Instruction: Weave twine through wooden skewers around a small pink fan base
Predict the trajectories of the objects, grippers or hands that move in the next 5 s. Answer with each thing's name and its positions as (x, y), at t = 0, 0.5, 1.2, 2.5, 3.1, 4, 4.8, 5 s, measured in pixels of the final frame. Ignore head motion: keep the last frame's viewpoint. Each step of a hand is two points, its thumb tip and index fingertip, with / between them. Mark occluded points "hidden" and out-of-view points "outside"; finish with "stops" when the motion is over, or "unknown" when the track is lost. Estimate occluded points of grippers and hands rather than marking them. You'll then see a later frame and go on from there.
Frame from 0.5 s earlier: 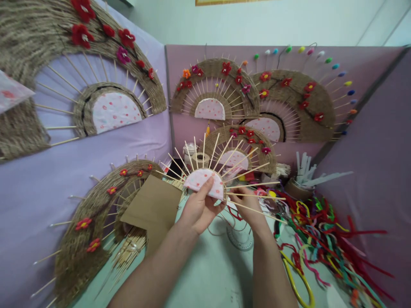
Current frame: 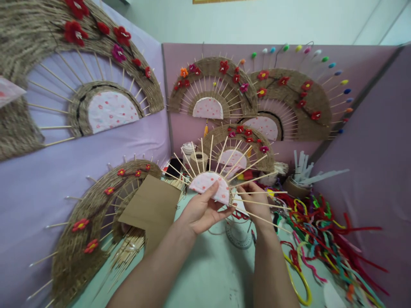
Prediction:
small pink fan base with wooden skewers: (211, 184) (208, 182) (198, 176) (234, 202) (226, 195) (207, 182) (234, 204) (234, 204)
jute twine strand: (236, 198) (236, 191) (240, 187) (252, 188) (255, 189) (252, 188) stops
left hand: (217, 183)/(221, 185) (214, 181)/(217, 183) (204, 174)/(207, 176) (238, 198)/(246, 204) (233, 197)/(240, 200) (214, 182)/(217, 181) (243, 206)/(251, 212) (243, 207)/(246, 207)
right hand: (237, 185)/(238, 188) (243, 184)/(245, 188) (261, 181)/(264, 182) (252, 177)/(254, 177) (263, 177)/(266, 177) (281, 189)/(285, 185) (248, 177)/(250, 178) (249, 178)/(251, 178)

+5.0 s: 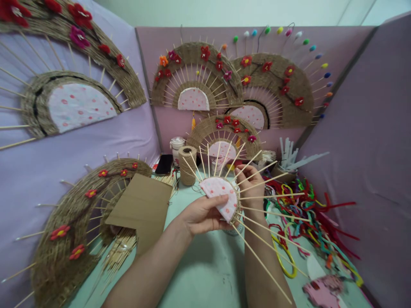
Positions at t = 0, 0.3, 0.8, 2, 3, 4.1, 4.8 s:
small pink fan base with wooden skewers: (221, 195) (217, 193) (216, 192) (223, 200) (215, 197) (200, 185) (218, 203)
left hand: (229, 197)/(233, 197) (225, 195)/(229, 195) (223, 196)/(227, 194) (227, 204)/(231, 201) (221, 199)/(223, 197) (206, 185)/(207, 182) (222, 206)/(228, 203)
right hand: (236, 168)/(238, 168) (242, 167)/(245, 166) (243, 167)/(246, 166) (238, 168)/(242, 168) (239, 166)/(242, 168) (258, 178)/(261, 173) (230, 169)/(232, 170)

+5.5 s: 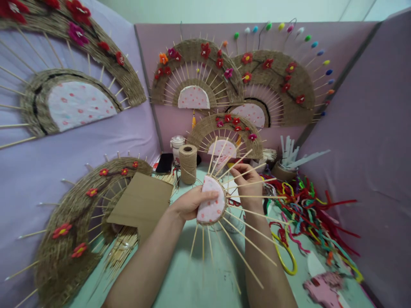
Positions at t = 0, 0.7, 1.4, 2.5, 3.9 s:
small pink fan base with wooden skewers: (213, 201) (208, 197) (209, 204) (217, 214) (215, 217)
jute twine strand: (229, 180) (236, 178) (248, 184) (229, 179) (250, 185)
left hand: (220, 194)/(219, 197) (216, 190)/(215, 190) (217, 198)/(222, 201) (221, 196)/(223, 199) (224, 208)/(226, 207)
right hand: (231, 168)/(234, 168) (248, 169)/(250, 167) (272, 177)/(277, 174) (229, 169)/(232, 169) (269, 170)/(272, 169)

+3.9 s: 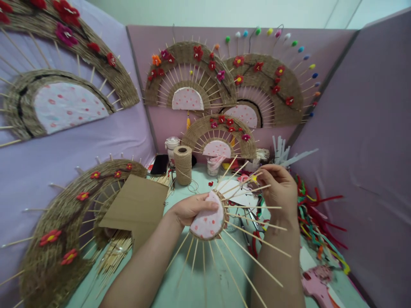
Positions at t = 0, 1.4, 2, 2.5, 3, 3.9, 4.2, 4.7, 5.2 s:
small pink fan base with wooden skewers: (209, 217) (220, 223) (215, 219) (224, 232) (225, 234) (234, 235) (234, 239) (232, 243) (227, 238)
jute twine strand: (243, 184) (229, 182) (246, 183) (243, 186) (209, 190) (209, 191) (214, 191) (249, 193) (255, 191)
left hand: (218, 207)/(221, 207) (228, 205)/(230, 200) (225, 203)/(227, 197) (236, 218)/(236, 211) (235, 218)/(239, 211) (240, 213)/(239, 204) (243, 222)/(242, 210) (247, 226)/(243, 218) (241, 220)/(237, 212)
right hand: (260, 169)/(263, 168) (227, 168)/(228, 168) (268, 168)/(270, 168) (247, 169)/(249, 169) (205, 182)/(207, 181) (206, 183)/(208, 181) (213, 180)/(215, 178) (264, 174)/(262, 172) (282, 177)/(282, 174)

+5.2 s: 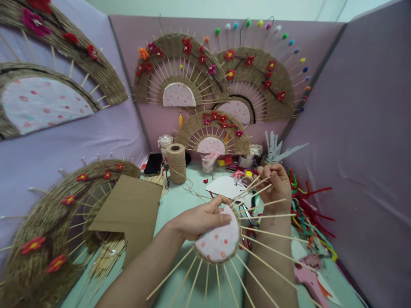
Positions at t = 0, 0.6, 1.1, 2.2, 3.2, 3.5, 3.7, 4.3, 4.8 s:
small pink fan base with wooden skewers: (220, 235) (202, 202) (200, 199) (198, 207) (194, 198) (194, 192) (194, 193) (195, 195) (189, 200)
jute twine strand: (247, 187) (218, 188) (219, 185) (231, 180) (225, 182) (216, 189) (218, 186) (222, 182) (225, 176)
left hand: (233, 217)/(230, 209) (204, 188)/(200, 176) (200, 184)/(194, 174) (206, 191)/(209, 183) (198, 181)/(199, 171) (193, 177)/(191, 163) (194, 178)/(192, 167) (194, 181)/(192, 173) (194, 182)/(192, 175)
right hand: (273, 172)/(273, 169) (220, 190)/(220, 188) (219, 187)/(220, 185) (250, 170)/(250, 181) (231, 180)/(233, 183) (217, 193)/(223, 198) (219, 189)/(226, 194) (226, 182)/(228, 186) (249, 167)/(248, 165)

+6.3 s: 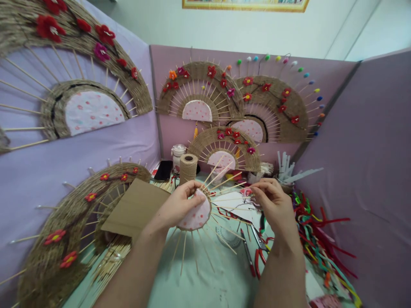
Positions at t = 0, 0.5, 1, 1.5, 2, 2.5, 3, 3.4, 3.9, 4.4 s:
small pink fan base with wooden skewers: (196, 210) (199, 201) (207, 203) (205, 203) (206, 202) (201, 208) (195, 193) (196, 194) (198, 196) (195, 191)
jute twine strand: (232, 192) (226, 203) (226, 207) (228, 210) (230, 208) (236, 194) (224, 200) (215, 203) (212, 196) (209, 192)
left hand: (205, 196)/(205, 190) (200, 183)/(196, 176) (202, 184)/(195, 176) (201, 184)/(195, 177) (201, 183)/(195, 177) (203, 189)/(200, 183) (190, 176)/(183, 169) (190, 175)/(184, 170) (196, 177)/(191, 177) (192, 175)/(191, 174)
right hand: (254, 188)/(252, 190) (229, 205)/(233, 212) (226, 208)/(230, 216) (231, 210)/(234, 215) (234, 208)/(237, 213) (260, 187)/(258, 194) (232, 202)/(238, 209) (216, 212)/(211, 199) (208, 191)/(206, 183) (206, 194)/(204, 183)

